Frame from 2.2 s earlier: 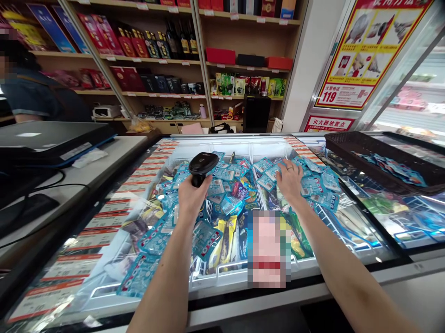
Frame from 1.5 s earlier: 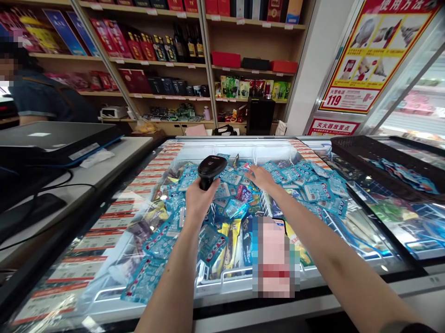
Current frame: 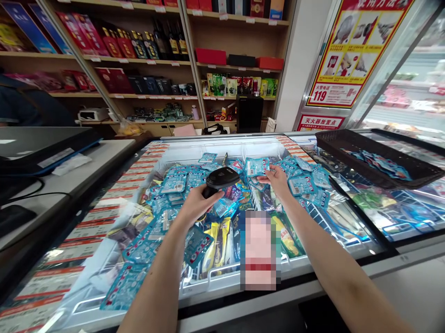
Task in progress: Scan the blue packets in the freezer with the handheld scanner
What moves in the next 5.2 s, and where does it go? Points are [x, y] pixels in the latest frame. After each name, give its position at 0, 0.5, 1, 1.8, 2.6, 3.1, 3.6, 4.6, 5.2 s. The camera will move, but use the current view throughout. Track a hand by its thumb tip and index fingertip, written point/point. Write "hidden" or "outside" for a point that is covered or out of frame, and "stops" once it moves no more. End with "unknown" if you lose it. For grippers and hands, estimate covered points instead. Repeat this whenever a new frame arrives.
black handheld barcode scanner: [221, 179] [223, 181] [213, 176] [194, 170] [200, 172] [208, 174] [224, 183] [223, 181] [199, 172]
blue packet: [257, 166] [257, 167] [266, 167] [269, 167] [269, 167] hidden hidden hidden hidden
blue packet: hidden hidden hidden [220, 179] [221, 179] [245, 177] [250, 171] [252, 169] [286, 167]
left hand: [224, 193]/[217, 199] [226, 196]/[219, 202] [218, 189]/[213, 193] [201, 183]/[199, 188] [206, 184]/[204, 187] [214, 188]/[210, 193] [226, 197]/[221, 200] [226, 195]/[220, 199] [207, 183]/[204, 186]
right hand: [265, 170]/[269, 167] [265, 171]/[267, 167] [278, 167]/[277, 161] [267, 173]/[265, 171] [223, 187]/[223, 169] [252, 174]/[254, 170] [260, 171]/[260, 168] [262, 169]/[261, 166] [296, 167]/[299, 160]

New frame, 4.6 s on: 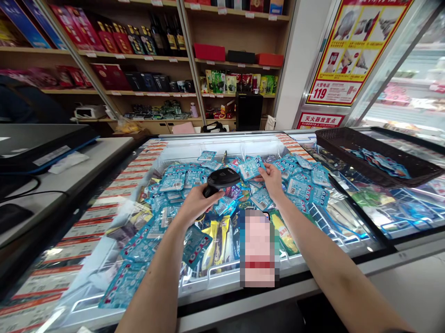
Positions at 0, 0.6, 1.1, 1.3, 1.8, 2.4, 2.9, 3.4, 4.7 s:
black handheld barcode scanner: [222, 179] [198, 170] [194, 169] [194, 169] [199, 170] [204, 171] [221, 178] [224, 181] [206, 171]
blue packet: [251, 167] [286, 165] [283, 165] [285, 166] [285, 166] [285, 166] hidden hidden hidden
blue packet: hidden hidden [214, 181] [214, 181] [218, 177] [253, 167] [259, 166] [258, 166] [274, 169]
left hand: [225, 194]/[219, 198] [206, 182]/[203, 185] [203, 181]/[199, 183] [202, 180]/[199, 184] [206, 182]/[204, 185] [211, 184]/[207, 188] [224, 192]/[216, 198] [227, 196]/[221, 199] [212, 184]/[208, 187]
right hand: [261, 168]/[261, 164] [296, 165]/[298, 159] [281, 165]/[280, 161] [257, 169]/[253, 166] [215, 182]/[221, 178] [254, 170]/[260, 164] [263, 168]/[267, 167] [263, 170]/[266, 166] [282, 169]/[278, 164]

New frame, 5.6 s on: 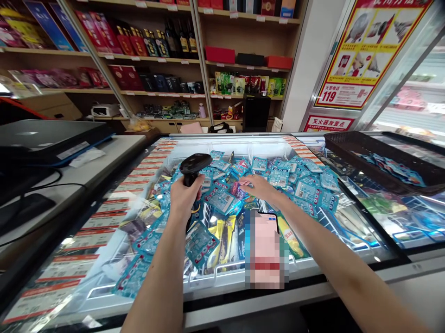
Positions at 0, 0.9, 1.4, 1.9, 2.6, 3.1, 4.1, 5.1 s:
black handheld barcode scanner: [195, 166] [215, 172] [235, 180] [236, 181] [212, 167] [200, 166] [183, 167] [200, 169]
blue packet: [220, 199] [261, 168] [268, 169] [267, 169] [291, 166] [289, 168] hidden hidden
left hand: [204, 177]/[200, 184] [221, 185]/[216, 190] [237, 194]/[231, 197] [238, 196]/[231, 198] [219, 181]/[215, 184] [210, 178]/[207, 181] [193, 176]/[192, 183] [207, 180]/[203, 186]
right hand: [241, 187]/[238, 185] [260, 171]/[263, 166] [269, 171]/[272, 171] [269, 170]/[272, 171] [300, 168]/[302, 161] [292, 168]/[292, 162] [203, 165]/[204, 160] [232, 180]/[234, 166]

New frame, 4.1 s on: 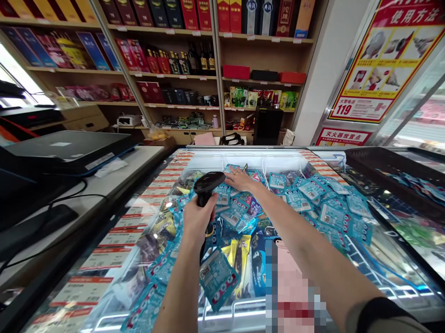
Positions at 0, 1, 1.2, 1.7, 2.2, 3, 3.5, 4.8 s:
black handheld barcode scanner: [208, 185] [223, 187] [229, 188] [238, 188] [256, 199] [258, 201] [243, 190] [239, 190]
blue packet: hidden [253, 197] [256, 194] [273, 178] [288, 185] [288, 185] [311, 179] [320, 182]
blue packet: [222, 195] [222, 195] [222, 195] [222, 195] [222, 195] [222, 195] [222, 195] [258, 213]
left hand: [218, 195]/[215, 202] [231, 200]/[225, 205] [235, 201]/[229, 203] [244, 203]/[237, 206] [262, 215]/[251, 220] [261, 217]/[249, 222] [248, 207]/[241, 208] [245, 205]/[238, 208]
right hand: [224, 180]/[223, 174] [253, 197]/[254, 182] [256, 201]/[259, 185] [281, 179]/[281, 177] [299, 187]/[300, 185] [299, 187]/[299, 185] [322, 182]/[318, 176] [259, 222]/[253, 195]

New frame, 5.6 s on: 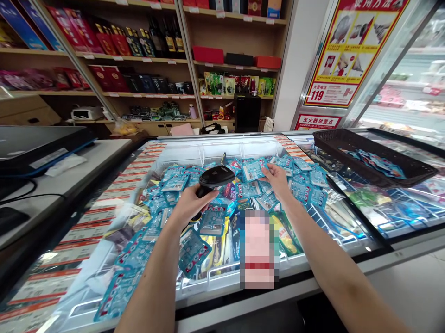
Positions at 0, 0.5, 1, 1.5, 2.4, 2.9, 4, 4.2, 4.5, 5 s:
black handheld barcode scanner: [215, 179] [221, 183] [222, 183] [212, 176] [200, 173] [199, 172] [219, 181] [221, 182] [222, 183] [218, 180]
blue packet: [254, 169] [255, 170] [255, 171] [264, 166] [264, 173] [267, 182] hidden hidden hidden hidden
blue packet: [213, 220] [213, 220] [213, 220] [213, 220] [213, 220] [213, 220] [251, 170] stops
left hand: [218, 193]/[213, 198] [224, 196]/[215, 201] [224, 198]/[216, 203] [215, 191]/[210, 195] [205, 185]/[202, 189] [206, 185]/[202, 190] [223, 196]/[216, 199] [225, 198]/[218, 200] [225, 198]/[218, 200] [222, 195]/[216, 198]
right hand: [264, 169]/[263, 166] [263, 169]/[264, 166] [263, 170]/[263, 166] [274, 164]/[275, 157] [254, 177]/[253, 173] [221, 217]/[223, 205] [259, 169]/[262, 168] stops

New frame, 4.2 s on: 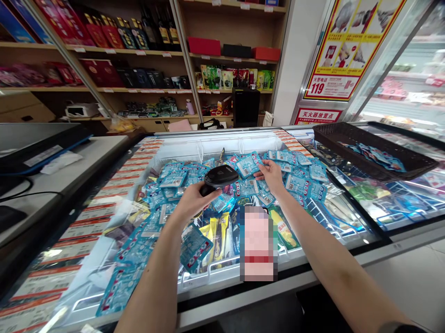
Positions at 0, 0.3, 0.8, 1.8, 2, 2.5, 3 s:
black handheld barcode scanner: [219, 178] [220, 178] [216, 176] [198, 169] [197, 168] [192, 167] [193, 168]
blue packet: [249, 165] [249, 165] [250, 162] [285, 162] stops
left hand: [223, 193]/[216, 195] [223, 193]/[216, 195] [220, 191]/[214, 194] [204, 182]/[201, 185] [203, 181]/[201, 184] [199, 180]/[197, 184] [200, 180]/[197, 185]
right hand: [258, 164]/[261, 163] [258, 163]/[261, 163] [260, 162]/[262, 161] [297, 158]/[296, 156] [292, 157]/[295, 156] [246, 165]/[244, 162] [217, 185]/[218, 173]

